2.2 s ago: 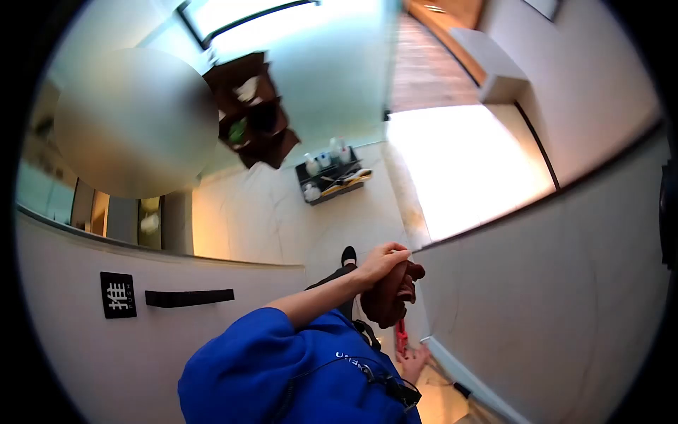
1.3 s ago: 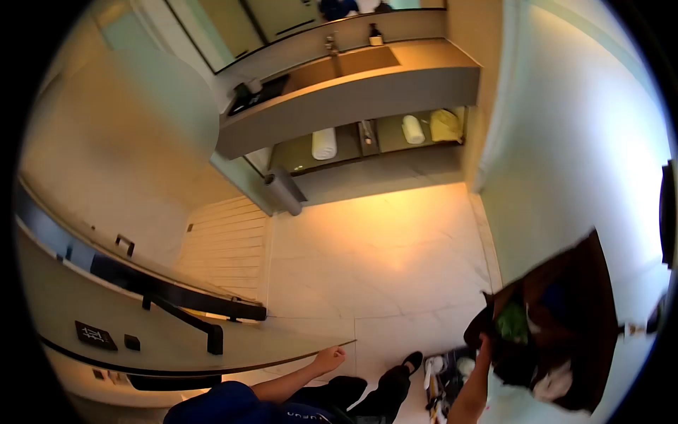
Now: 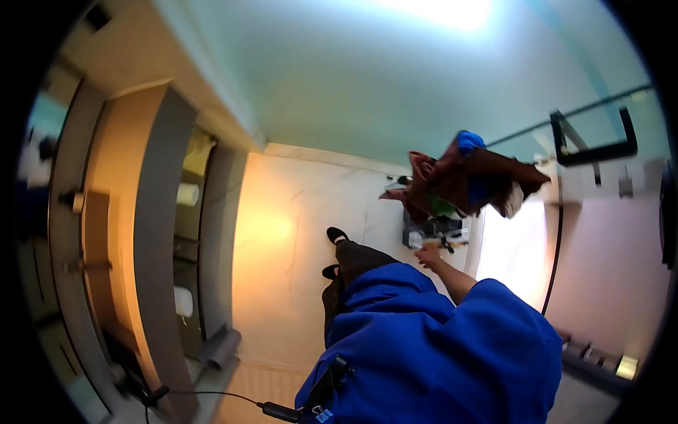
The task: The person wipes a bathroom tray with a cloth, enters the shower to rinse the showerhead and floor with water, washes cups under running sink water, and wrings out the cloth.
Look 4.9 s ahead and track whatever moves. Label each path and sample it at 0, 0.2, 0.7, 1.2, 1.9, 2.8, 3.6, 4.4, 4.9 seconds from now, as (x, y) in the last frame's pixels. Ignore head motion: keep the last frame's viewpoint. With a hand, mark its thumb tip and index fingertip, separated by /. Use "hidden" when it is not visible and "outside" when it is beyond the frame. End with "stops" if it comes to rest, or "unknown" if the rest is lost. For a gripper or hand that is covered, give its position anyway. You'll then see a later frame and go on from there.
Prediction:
purple cloth: hidden hidden (465, 227) (241, 306) (110, 373) (117, 369) stops
white cup: (117, 374) (117, 374) (117, 374) (117, 374) (117, 374) (114, 378) (117, 300) stops
dark green cup: (123, 387) (123, 387) (123, 387) (123, 387) (123, 387) (123, 387) (123, 387) (123, 387) (96, 345)
left hand: (322, 341)/(328, 340) (292, 321)/(296, 321) (298, 281)/(298, 280) (228, 289)/(232, 274) (139, 391)/(137, 393) (144, 383)/(141, 385) (144, 382)/(144, 385) (138, 383)/(133, 385) (139, 381)/(134, 382)
right hand: (415, 249)/(418, 253) (471, 238)/(471, 239) (461, 222)/(467, 216) (257, 308)/(243, 249) (110, 378)/(99, 370) (122, 387)/(112, 385) (121, 309)/(106, 296) (120, 386)/(109, 383) (99, 356)/(85, 342)

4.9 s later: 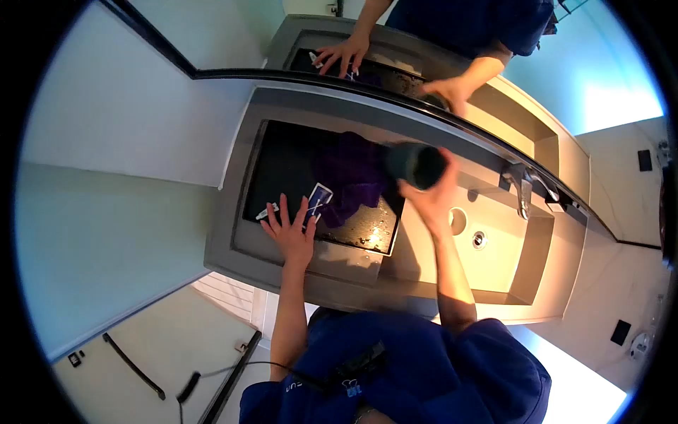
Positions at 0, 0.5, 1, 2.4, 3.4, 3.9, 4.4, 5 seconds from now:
purple cloth: (350, 177) (350, 177) (322, 162) (349, 213) (346, 225) (358, 214) (352, 214) (347, 216)
dark green cup: (415, 165) (424, 219) (429, 216) stops
blue and white packet: (317, 202) (313, 205) hidden (303, 208) (287, 206) (293, 214) (287, 211) (292, 215)
small white tube: (266, 212) (266, 212) (266, 212) (266, 212) (266, 212) (266, 212) (251, 204) (251, 205)
right hand: (403, 180)/(440, 150) (429, 237)/(435, 205) (331, 177)/(319, 149) (353, 223)/(352, 191) (350, 257)/(328, 237) (362, 233)/(350, 212) (362, 245)/(342, 239) (362, 231)/(339, 221)

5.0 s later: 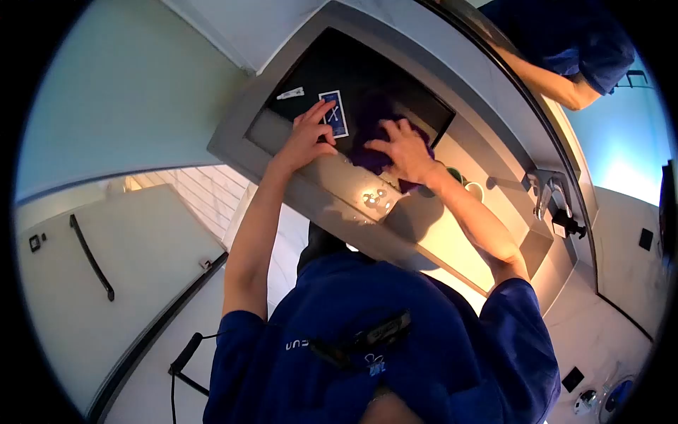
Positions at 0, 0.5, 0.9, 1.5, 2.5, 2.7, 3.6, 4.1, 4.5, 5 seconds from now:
purple cloth: (383, 141) (340, 181) hidden hidden (366, 175) (383, 165) (348, 198) (348, 198) hidden hidden
black rectangular tray: (362, 104) (360, 107) (365, 110) (363, 134) (333, 104) (334, 90) (307, 95) (307, 95) hidden hidden
blue and white packet: (334, 113) (333, 113) (334, 119) (333, 156) (324, 138) (333, 114) (328, 117) (328, 117) hidden hidden
small white tube: (290, 93) (288, 86) (288, 87) (274, 131) (256, 154) (272, 142) (280, 144) (280, 144) hidden hidden
frosted glass shower door with black handle: (91, 258) (91, 258) (91, 258) (91, 258) (91, 258) (91, 258) (91, 258) (91, 258) (77, 260) (73, 256)
left hand: (334, 153)/(328, 146) (325, 138)/(326, 134) (330, 151)/(324, 145) (342, 194)/(333, 179) (247, 139)/(253, 136) (262, 124)/(266, 124) (238, 252)/(236, 248) (134, 240)/(129, 238) (84, 219)/(76, 219) (80, 210)/(81, 218)
right hand: (392, 161)/(375, 142) (339, 212)/(349, 181) (402, 153)/(411, 141) (441, 156)/(436, 137) (373, 203)/(377, 167) (388, 191)/(401, 155) (259, 218)/(252, 194) (169, 231)/(166, 219) (58, 96)/(55, 88) unknown

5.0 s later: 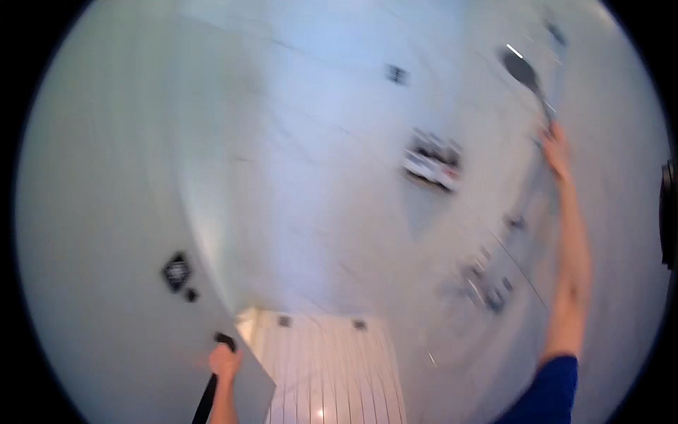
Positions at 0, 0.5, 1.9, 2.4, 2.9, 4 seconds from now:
chrome handheld showerhead: (521, 70) (538, 65) (483, 254) (483, 258) (561, 137) (330, 412)
frosted glass shower door with black handle: (180, 371) (152, 376) (179, 372) (183, 372) (190, 371) (259, 407)
left hand: (239, 353)/(227, 351) (245, 353)/(232, 355) (248, 352)/(237, 359) (246, 354)/(234, 357) (245, 353)/(234, 355) (328, 410)/(329, 408)
right hand: (543, 133)/(551, 120) (545, 125)/(553, 130) (474, 306)/(478, 307) (473, 316)/(482, 320) (542, 188)/(550, 194) (336, 399)/(327, 402)

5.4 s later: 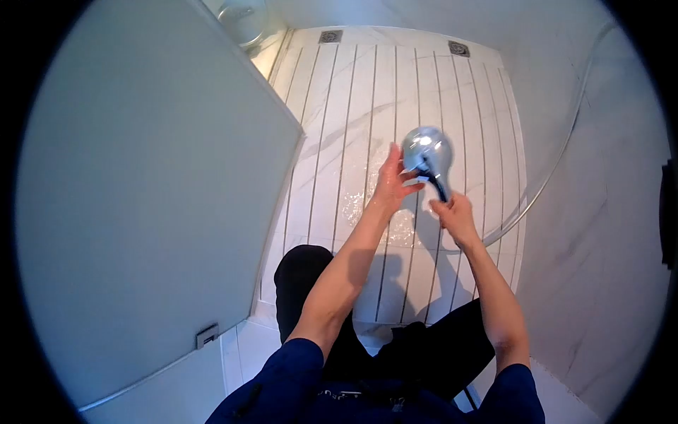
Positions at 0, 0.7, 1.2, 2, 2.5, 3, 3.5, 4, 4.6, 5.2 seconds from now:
chrome handheld showerhead: (427, 154) (387, 179) (421, 259) (468, 261) (464, 286) (375, 251) (480, 197) (490, 157) (471, 115) (425, 105)
round metal drain cover: (331, 36) (331, 36) (331, 36) (331, 36) (331, 36) (331, 36) (331, 36) (331, 36) (371, 57) (372, 61)
left hand: (394, 144)/(409, 161) (375, 159)/(379, 174) (379, 138)/(378, 136) (380, 251)/(385, 252) (361, 274)/(368, 274) (370, 268)/(374, 269) (389, 200)/(390, 200) (383, 110)/(377, 111) (368, 70)/(357, 67) (370, 78)/(364, 80)
right hand: (432, 200)/(439, 206) (397, 202)/(393, 193) (455, 280)/(454, 276) (501, 276)/(501, 277) (498, 293)/(498, 295) (410, 266)/(416, 262) (475, 223)/(482, 228) (476, 176)/(481, 183) (457, 134)/(461, 137) (421, 122)/(425, 124)

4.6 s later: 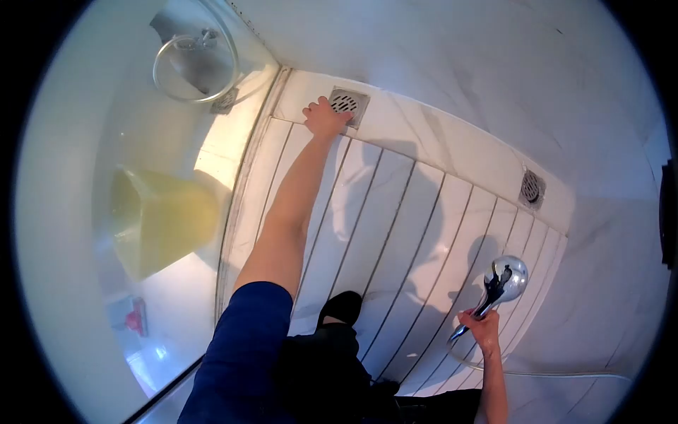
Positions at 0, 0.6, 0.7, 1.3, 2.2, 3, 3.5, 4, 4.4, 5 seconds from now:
chrome handheld showerhead: (505, 279) (431, 241) (372, 227) (319, 207) (321, 222) (331, 230) (325, 226) (352, 209) (448, 227) (426, 229)
round metal drain cover: (343, 104) (338, 126) (339, 153) (326, 160) (309, 169) (335, 151) (346, 174) stops
left hand: (345, 115)/(326, 105) (343, 139)/(332, 140) (348, 163)/(342, 165) (323, 182)/(323, 178) (331, 182)/(330, 187) (328, 162)/(329, 170) (338, 219)/(338, 203) (323, 187)/(351, 194) (430, 241)/(433, 242) (417, 211)/(436, 222)
right hand: (461, 315)/(465, 317) (404, 289)/(410, 294) (367, 278)/(376, 282) (333, 261)/(350, 267) (325, 274)/(339, 281) (332, 277)/(343, 276) (333, 273)/(349, 275) (352, 259)/(365, 264) (467, 217)/(456, 200) (417, 195)/(419, 188)

